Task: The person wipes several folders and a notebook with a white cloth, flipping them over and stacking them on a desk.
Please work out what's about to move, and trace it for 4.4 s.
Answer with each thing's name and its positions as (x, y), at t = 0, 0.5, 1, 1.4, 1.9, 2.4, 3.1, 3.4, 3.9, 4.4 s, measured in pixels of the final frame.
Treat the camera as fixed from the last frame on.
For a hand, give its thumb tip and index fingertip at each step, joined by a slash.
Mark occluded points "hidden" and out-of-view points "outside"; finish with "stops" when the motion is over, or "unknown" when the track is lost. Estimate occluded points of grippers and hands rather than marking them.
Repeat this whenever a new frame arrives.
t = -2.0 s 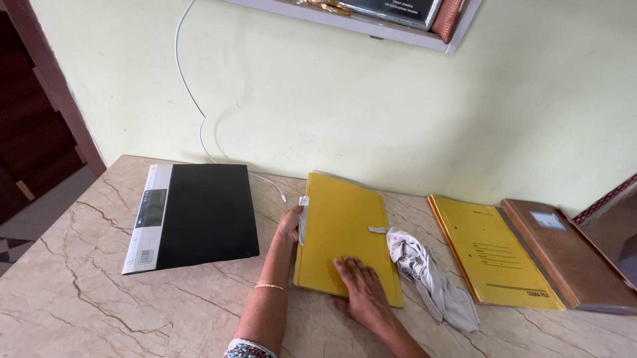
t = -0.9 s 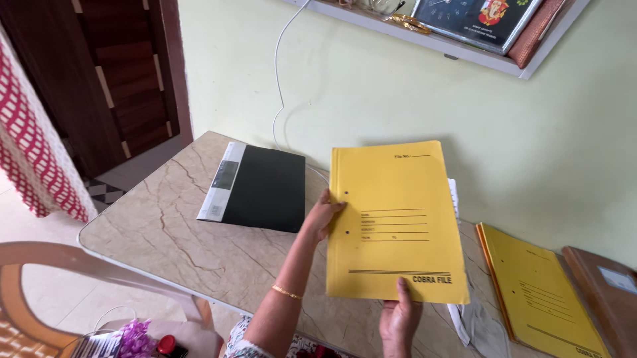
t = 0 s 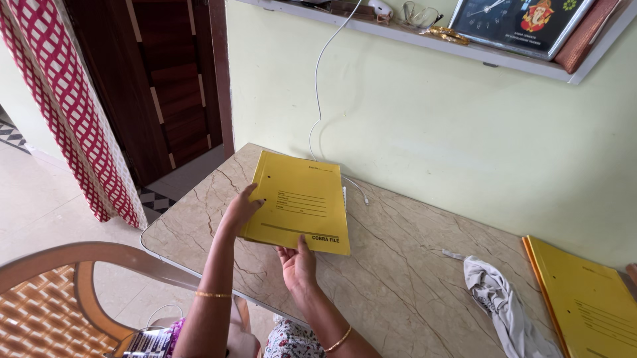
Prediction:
yellow Cobra file folder: (589, 303) (589, 303) (589, 303) (589, 303) (621, 330) (610, 312) (510, 280) (516, 281) (453, 248) (434, 241)
white cloth: (501, 303) (501, 303) (501, 303) (553, 343) (542, 312) (540, 305) (578, 357) (578, 357) (578, 357) (529, 334)
left hand: (261, 202)/(253, 184) (278, 200)/(268, 184) (387, 236)/(389, 231) (476, 266)/(472, 263) (487, 290)/(485, 281) (489, 288)/(486, 281) (435, 242)/(438, 242) (429, 237)/(434, 240) (374, 214)/(396, 215) (348, 211)/(369, 206)
right hand: (303, 235)/(297, 232) (281, 232)/(268, 240) (357, 250)/(354, 250) (473, 268)/(471, 267) (553, 311)/(559, 311) (560, 293)/(557, 299) (470, 281)/(471, 273) (449, 296)/(469, 274) (460, 286)/(447, 272) (467, 278)/(470, 255)

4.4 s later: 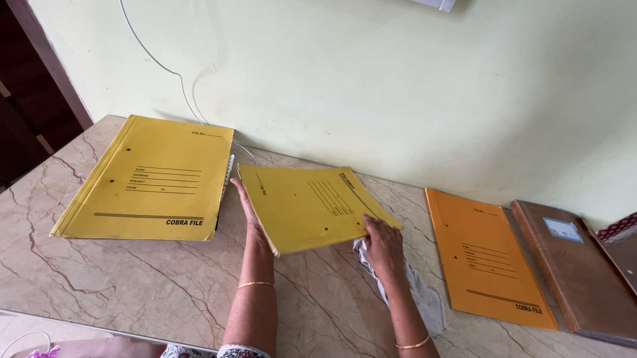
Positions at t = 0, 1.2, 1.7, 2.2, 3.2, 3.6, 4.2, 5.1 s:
yellow Cobra file folder: (314, 207) (342, 224) (345, 224) (339, 225) (343, 224) (341, 209) (349, 179) (349, 220)
white cloth: (408, 288) (323, 231) (320, 202) (365, 187) (316, 239) (318, 200) (392, 224) (320, 219)
left hand: (232, 182)/(263, 173) (273, 184)/(282, 175) (277, 185)/(286, 178) (273, 183)/(284, 176) (268, 185)/(276, 179) (265, 170)/(281, 165) (282, 176)/(287, 169) (292, 193)/(299, 191)
right hand: (365, 237)/(367, 213) (312, 253)/(316, 228) (307, 221)/(300, 201) (347, 191)/(351, 180) (309, 294)/(300, 245) (333, 234)/(336, 212) (420, 199)/(414, 198) (298, 254)/(297, 235)

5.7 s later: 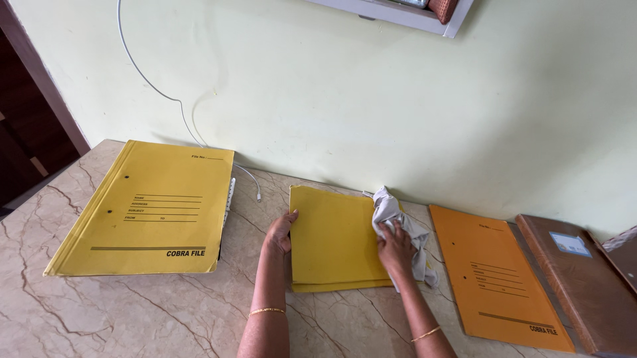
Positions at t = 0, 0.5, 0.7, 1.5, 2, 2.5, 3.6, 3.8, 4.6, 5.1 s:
yellow Cobra file folder: (346, 240) (356, 241) (357, 242) (358, 250) (359, 255) (363, 256) (333, 197) (319, 226) (308, 265) (309, 271)
white cloth: (398, 229) (320, 203) (342, 203) (329, 247) (407, 273) (428, 278) (401, 282) (378, 260) (308, 226) (364, 235)
left hand: (296, 210)/(302, 208) (290, 207)/(303, 211) (291, 207)/(301, 207) (298, 215)/(305, 211) (304, 221)/(309, 219) (382, 316)/(384, 282) (285, 168)/(288, 161) (269, 194)/(277, 195) (273, 233)/(285, 221) (272, 230)/(278, 221)
right hand: (380, 241)/(381, 225) (303, 212)/(298, 200) (326, 210)/(326, 199) (310, 277)/(307, 254) (397, 303)/(402, 281) (423, 304)/(431, 287) (407, 297)/(429, 276) (363, 284)/(376, 265) (292, 241)/(296, 217) (345, 250)/(352, 229)

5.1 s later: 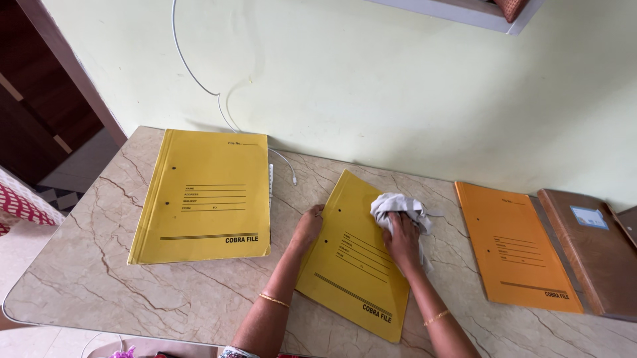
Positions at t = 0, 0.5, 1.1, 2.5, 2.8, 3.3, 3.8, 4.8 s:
yellow Cobra file folder: (360, 255) (364, 250) (370, 247) (216, 196) (213, 191) (203, 196) (211, 198) (211, 198)
orange Cobra file folder: (515, 246) (515, 246) (515, 246) (515, 246) (515, 246) (515, 246) (515, 246) (539, 259)
white cloth: (401, 216) (339, 273) (426, 272) (450, 280) (450, 280) (450, 280) (450, 280) (459, 306)
left hand: (321, 217)/(324, 207) (319, 220)/(323, 208) (326, 217)/(332, 202) (138, 237)/(130, 226) (146, 240)/(143, 227) (173, 235)/(165, 223) (394, 275)/(397, 252) (488, 249)/(486, 253)
right hand: (386, 232)/(393, 212) (328, 313)/(329, 284) (417, 298)/(425, 275) (263, 239)/(263, 223) (258, 238)/(255, 225) (264, 255)/(272, 230) (410, 258)/(423, 236) (482, 276)/(500, 265)

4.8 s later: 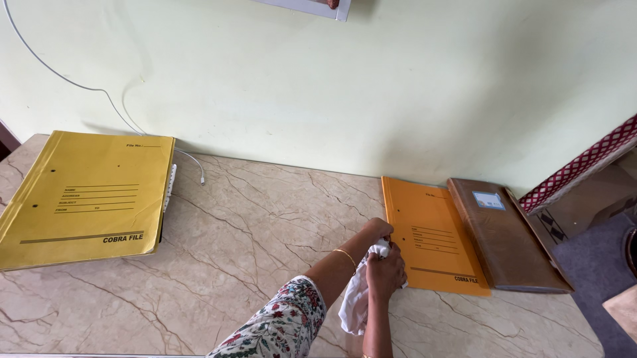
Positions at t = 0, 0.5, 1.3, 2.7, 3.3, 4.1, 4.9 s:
orange Cobra file folder: (431, 235) (435, 238) (389, 226) (246, 229) (239, 229) (253, 237) (250, 231)
white cloth: (362, 288) (366, 300) (339, 290) (251, 243) (289, 193) (265, 275) (243, 242)
left hand: (391, 232)/(390, 236) (398, 230)/(390, 229) (353, 224)/(349, 223) (217, 212)/(231, 205) (215, 209)/(224, 202) (219, 209)/(231, 203) (214, 209)/(228, 205)
right hand: (375, 254)/(393, 243) (374, 250)/(394, 244) (350, 258)/(362, 244) (224, 257)/(224, 226) (268, 181)/(281, 168) (238, 295)/(239, 260) (218, 237)/(225, 208)

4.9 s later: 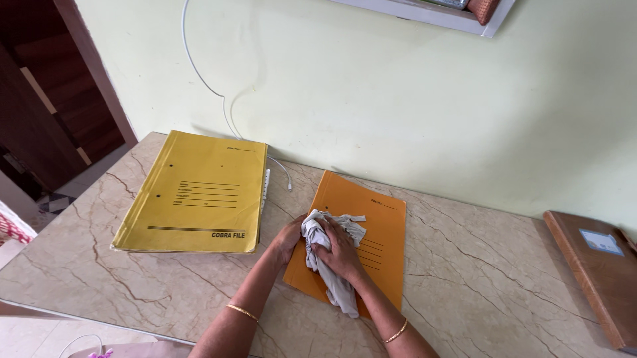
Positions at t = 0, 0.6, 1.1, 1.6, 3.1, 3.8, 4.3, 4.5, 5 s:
orange Cobra file folder: (353, 246) (353, 240) (373, 225) (349, 227) (359, 245) (360, 242) (363, 238) stops
white cloth: (331, 254) (388, 238) (434, 237) (371, 211) (365, 206) (333, 207) (351, 264) (369, 258) (391, 201)
left hand: (310, 218)/(321, 215) (313, 224)/(320, 212) (320, 217)/(311, 199) (352, 247)/(355, 242) (316, 245)/(314, 219) (316, 244)/(322, 219) (317, 244)/(328, 227) (319, 247)/(327, 220) (318, 244)/(324, 219)
right hand: (313, 245)/(321, 218) (378, 223)/(398, 209) (439, 225)/(428, 212) (368, 229)/(378, 208) (366, 213)/(373, 193) (330, 217)/(336, 196) (355, 295)/(351, 264) (377, 282)/(375, 252) (393, 210)/(405, 191)

